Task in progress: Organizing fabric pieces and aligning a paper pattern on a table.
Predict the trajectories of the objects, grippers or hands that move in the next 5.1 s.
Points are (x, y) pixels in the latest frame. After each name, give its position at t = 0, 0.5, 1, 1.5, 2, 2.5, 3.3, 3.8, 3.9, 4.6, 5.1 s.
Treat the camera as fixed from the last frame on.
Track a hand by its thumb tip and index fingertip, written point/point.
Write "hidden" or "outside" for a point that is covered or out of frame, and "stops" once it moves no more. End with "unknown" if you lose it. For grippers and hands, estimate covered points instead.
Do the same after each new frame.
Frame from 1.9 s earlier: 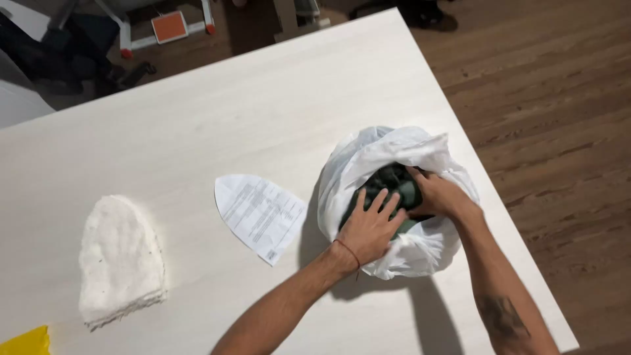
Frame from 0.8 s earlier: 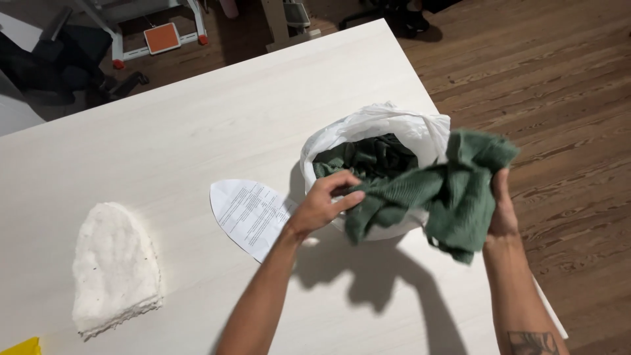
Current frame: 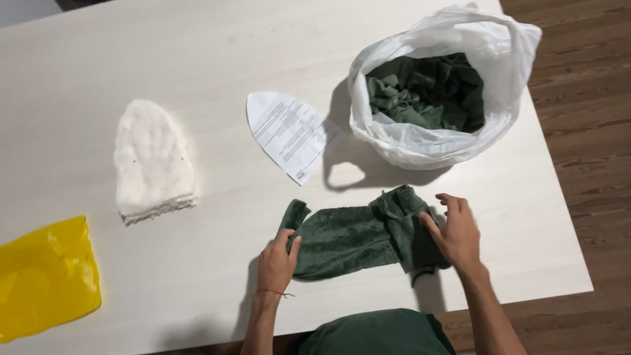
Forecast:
white plastic bag of fabric scraps: (439, 89) (439, 89) (439, 89) (443, 106) (434, 98) (457, 100) (437, 94) stops
narrow green fabric piece: (360, 239) (355, 240) (345, 247) (330, 249) (330, 249) (330, 249) (330, 249) (330, 249) (330, 249) (330, 249) (288, 235)
wide green fabric piece with a strip: hidden hidden hidden hidden (406, 149) (408, 111) (457, 66) (465, 58) (468, 50) (465, 191) (431, 203)
left hand: (298, 237)/(292, 233) (273, 237)/(266, 234) (255, 241)/(243, 230) (413, 156)/(425, 150) (387, 157)/(394, 125) (398, 80)/(405, 74) (417, 67)/(432, 18) outside/(386, 19) outside/(386, 12) (395, 228)/(396, 225) (383, 263)/(377, 216)
right hand: (416, 217)/(435, 202) (441, 222)/(441, 213) (446, 227)/(454, 215) (447, 155)/(444, 144) (432, 171)/(435, 113) (436, 138)/(445, 95) outside/(591, 7) outside outside (584, 239)/(580, 217) (499, 266)/(485, 221)

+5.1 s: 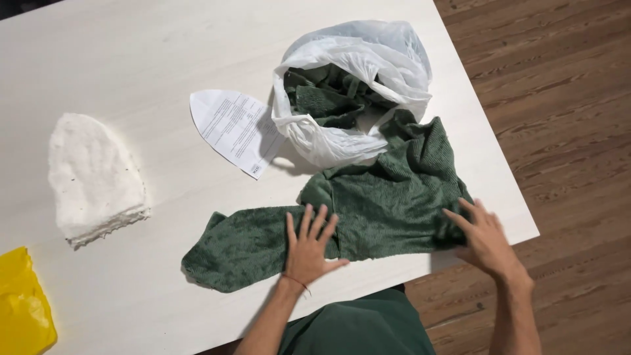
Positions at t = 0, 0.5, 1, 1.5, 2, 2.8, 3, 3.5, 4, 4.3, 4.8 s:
white plastic bag of fabric scraps: (350, 89) (350, 89) (350, 89) (350, 89) (375, 93) (378, 80) (373, 75) (375, 67) (372, 73) (378, 65) (398, 61)
narrow green fabric piece: (251, 247) (252, 245) (221, 257) (189, 253) stops
wide green fabric piece with a strip: (394, 197) (396, 200) (410, 206) (409, 217) stops
crumpled green fabric piece: hidden hidden hidden hidden hidden hidden hidden hidden (337, 95) (372, 84) (380, 73)
left hand: (350, 263)/(338, 217) (288, 254)/(292, 227) (232, 272)/(235, 244) (249, 226)/(254, 207) (348, 185)/(344, 161) (352, 150)/(344, 150) (347, 122)/(341, 80) (351, 92)/(340, 44) (309, 69)/(301, 57) (328, 83)/(319, 62) (341, 45)/(339, 43)
right hand: (461, 253)/(444, 210) (369, 259)/(376, 219) (400, 238)/(413, 199) (405, 196)/(402, 184) (376, 82)/(379, 66) (409, 55)/(406, 65) (374, 84)/(357, 79) (366, 60)/(367, 49) (363, 69)/(368, 56) (375, 65)/(378, 51) (411, 55)/(406, 40)

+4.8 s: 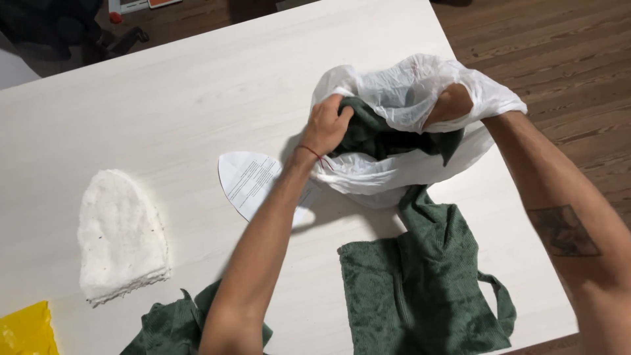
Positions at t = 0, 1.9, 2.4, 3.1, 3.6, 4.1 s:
white plastic bag of fabric scraps: (409, 128) (347, 177) (347, 177) (347, 177) (399, 128) (396, 75)
crumpled green fabric piece: (389, 133) hidden (532, 67) (493, 187) (470, 240) (442, 228)
left hand: (351, 109)/(348, 106) (450, 64)/outside (409, 168)/(396, 126) (485, 181)/(489, 162) (421, 216)/(429, 195) (423, 123)/(427, 107)

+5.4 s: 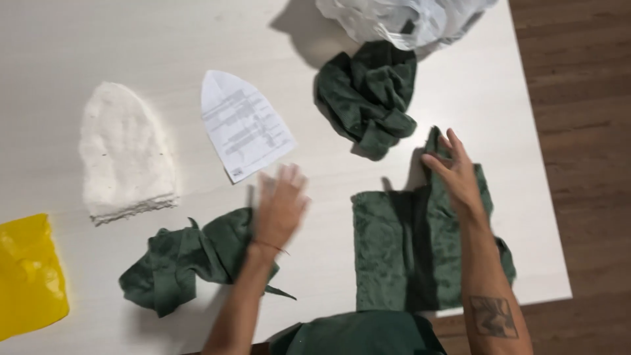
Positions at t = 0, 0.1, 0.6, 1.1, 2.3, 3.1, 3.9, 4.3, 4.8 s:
wide green fabric piece with a strip: (424, 242) (425, 244) (404, 236) (378, 248) (398, 239) (397, 235) (397, 239) (393, 238) (390, 237)
left hand: (312, 203)/(307, 177) (360, 243)/(355, 208) (348, 283)/(349, 225) (336, 284)/(332, 225) (348, 266)/(335, 222) (347, 267)/(330, 222) (372, 313)/(370, 289) (378, 310)/(375, 302) (366, 312)/(365, 301)
right hand: (431, 157)/(450, 134) (463, 173)/(470, 156) (481, 173)/(479, 174) (391, 201)/(405, 192) (517, 231)/(532, 222) (458, 260)/(467, 258) (471, 292)/(475, 273) (447, 311)/(449, 296) (453, 307)/(454, 286)

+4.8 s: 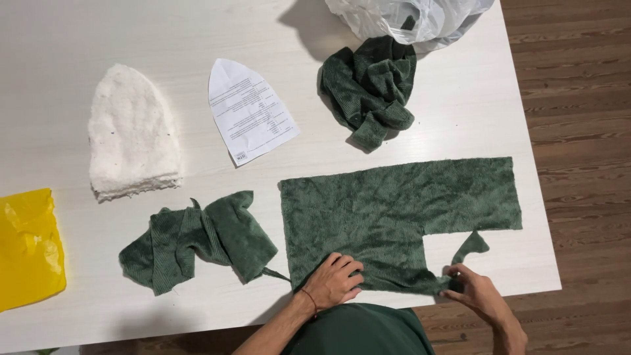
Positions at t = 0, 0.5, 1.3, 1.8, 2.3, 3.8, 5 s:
wide green fabric piece with a strip: (385, 221) (379, 218) (376, 212) (376, 198) stops
printed paper pattern: (249, 112) (249, 112) (249, 112) (244, 112) (333, 220) (324, 225) (325, 227)
left hand: (358, 292)/(357, 282) (354, 290)/(360, 268) (321, 226)/(305, 197) (232, 154)/(238, 142) (302, 270)/(316, 257) (335, 223)/(322, 189) (334, 220)/(320, 182)
right hand: (443, 292)/(445, 273) (428, 279)/(433, 261) (397, 215)/(418, 183) (414, 206)/(430, 187) (369, 252)/(374, 228) (356, 263)/(363, 226) (355, 264)/(362, 228)

